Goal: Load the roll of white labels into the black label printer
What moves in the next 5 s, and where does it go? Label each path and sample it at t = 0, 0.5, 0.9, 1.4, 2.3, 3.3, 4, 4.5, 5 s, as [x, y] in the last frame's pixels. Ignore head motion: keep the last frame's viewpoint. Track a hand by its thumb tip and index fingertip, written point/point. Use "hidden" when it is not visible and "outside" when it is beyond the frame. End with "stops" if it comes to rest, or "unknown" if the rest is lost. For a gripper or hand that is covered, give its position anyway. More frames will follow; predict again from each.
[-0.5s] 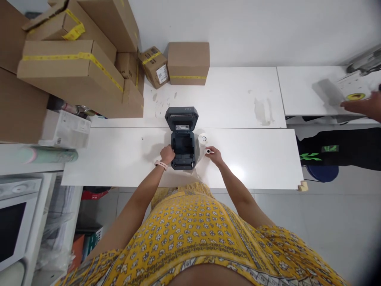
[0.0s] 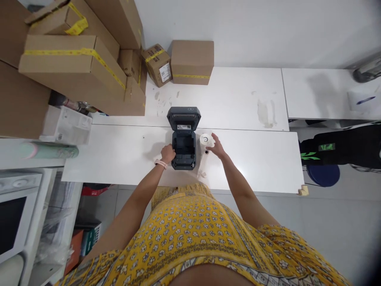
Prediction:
black label printer: [184, 141] [185, 140] [186, 137] [186, 138] [185, 138] [186, 138] [185, 137] [182, 142] [182, 151]
large white label roll: [206, 141] [195, 144] [185, 148] [184, 147] [183, 146] [183, 146] [183, 146] [183, 146] hidden
left hand: [172, 150]/[173, 149] [174, 150]/[174, 148] [174, 150]/[174, 147] [174, 150]/[175, 148] [175, 149]/[174, 147] [175, 150]/[175, 147] [178, 160]/[177, 156] [176, 164]/[175, 161] [167, 155]/[165, 148]

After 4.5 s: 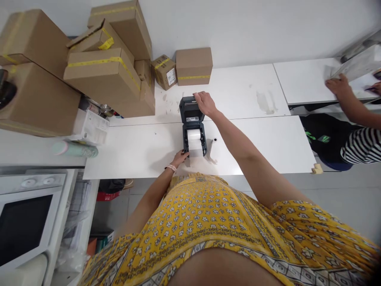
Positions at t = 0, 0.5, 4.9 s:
black label printer: [193, 129] [194, 138] [194, 129]
left hand: [188, 153]/[187, 151] [180, 143]/[177, 138] [188, 142]/[185, 149]
right hand: [197, 93]/[193, 94] [198, 157]/[198, 146] [203, 142]/[200, 138]

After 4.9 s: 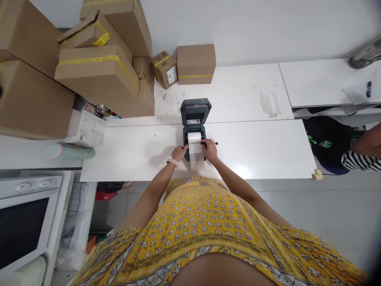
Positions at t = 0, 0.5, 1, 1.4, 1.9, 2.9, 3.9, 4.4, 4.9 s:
large white label roll: [194, 138] [194, 138] [193, 139] [218, 134] [214, 122] [214, 127] stops
small narrow label roll: [216, 144] [216, 144] [216, 144] [216, 144] [216, 144] [205, 141] [194, 145] stops
left hand: [188, 145]/[185, 152] [186, 144]/[185, 149] [185, 145]/[184, 147] [185, 144]/[184, 148] [185, 145]/[184, 148] [186, 144]/[184, 148] [189, 144]/[185, 148] [195, 154]/[187, 149] unknown
right hand: [204, 146]/[201, 142] [197, 141]/[195, 133] [195, 146]/[190, 135] [219, 142]/[214, 126] [212, 128]/[217, 119] [205, 143]/[206, 137] [196, 145]/[191, 142] [197, 148]/[192, 142] [198, 164]/[193, 155]

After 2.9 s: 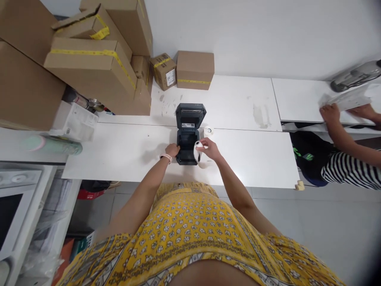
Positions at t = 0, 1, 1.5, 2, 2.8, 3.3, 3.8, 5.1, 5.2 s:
black label printer: [189, 136] [190, 134] [190, 134] [189, 135] [189, 136] [189, 145] stops
small narrow label roll: [198, 145] [187, 148] stops
left hand: [179, 147]/[177, 151] [182, 147]/[178, 150] [187, 157]/[180, 152] unknown
right hand: [197, 148]/[199, 142] [189, 149]/[185, 145] [190, 151]/[185, 145] [189, 168]/[185, 158] [186, 172]/[184, 161] [191, 179]/[187, 171] [198, 158]/[198, 149] [188, 150]/[188, 141] [188, 150]/[187, 141]

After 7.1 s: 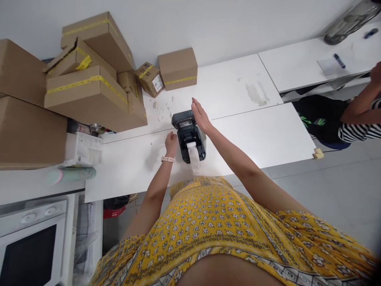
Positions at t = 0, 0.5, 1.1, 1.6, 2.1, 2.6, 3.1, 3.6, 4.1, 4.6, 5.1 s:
large white label roll: [207, 125] [207, 125] [207, 125] [207, 125] [207, 125] [207, 125] [209, 127] [200, 134] [191, 142] stops
small narrow label roll: [191, 145] [191, 145] [191, 148] [226, 160] [222, 152] [214, 139] stops
right hand: [195, 105]/[192, 97] [201, 119]/[195, 119] [186, 150]/[187, 149] [227, 156]/[221, 159] [225, 158]/[218, 155] [214, 142]/[209, 139] [214, 132]/[213, 122] unknown

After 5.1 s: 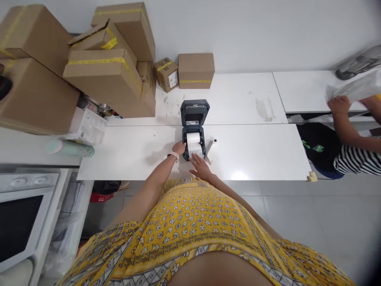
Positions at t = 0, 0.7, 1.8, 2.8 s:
black label printer: [194, 132] [194, 131] [195, 140] [194, 139]
left hand: [185, 143]/[184, 146] [185, 143]/[184, 145] [192, 149]/[195, 147] [194, 141]/[192, 132]
right hand: [190, 170]/[189, 158] [192, 165]/[191, 154] [219, 148]/[217, 144] [198, 143]/[198, 134]

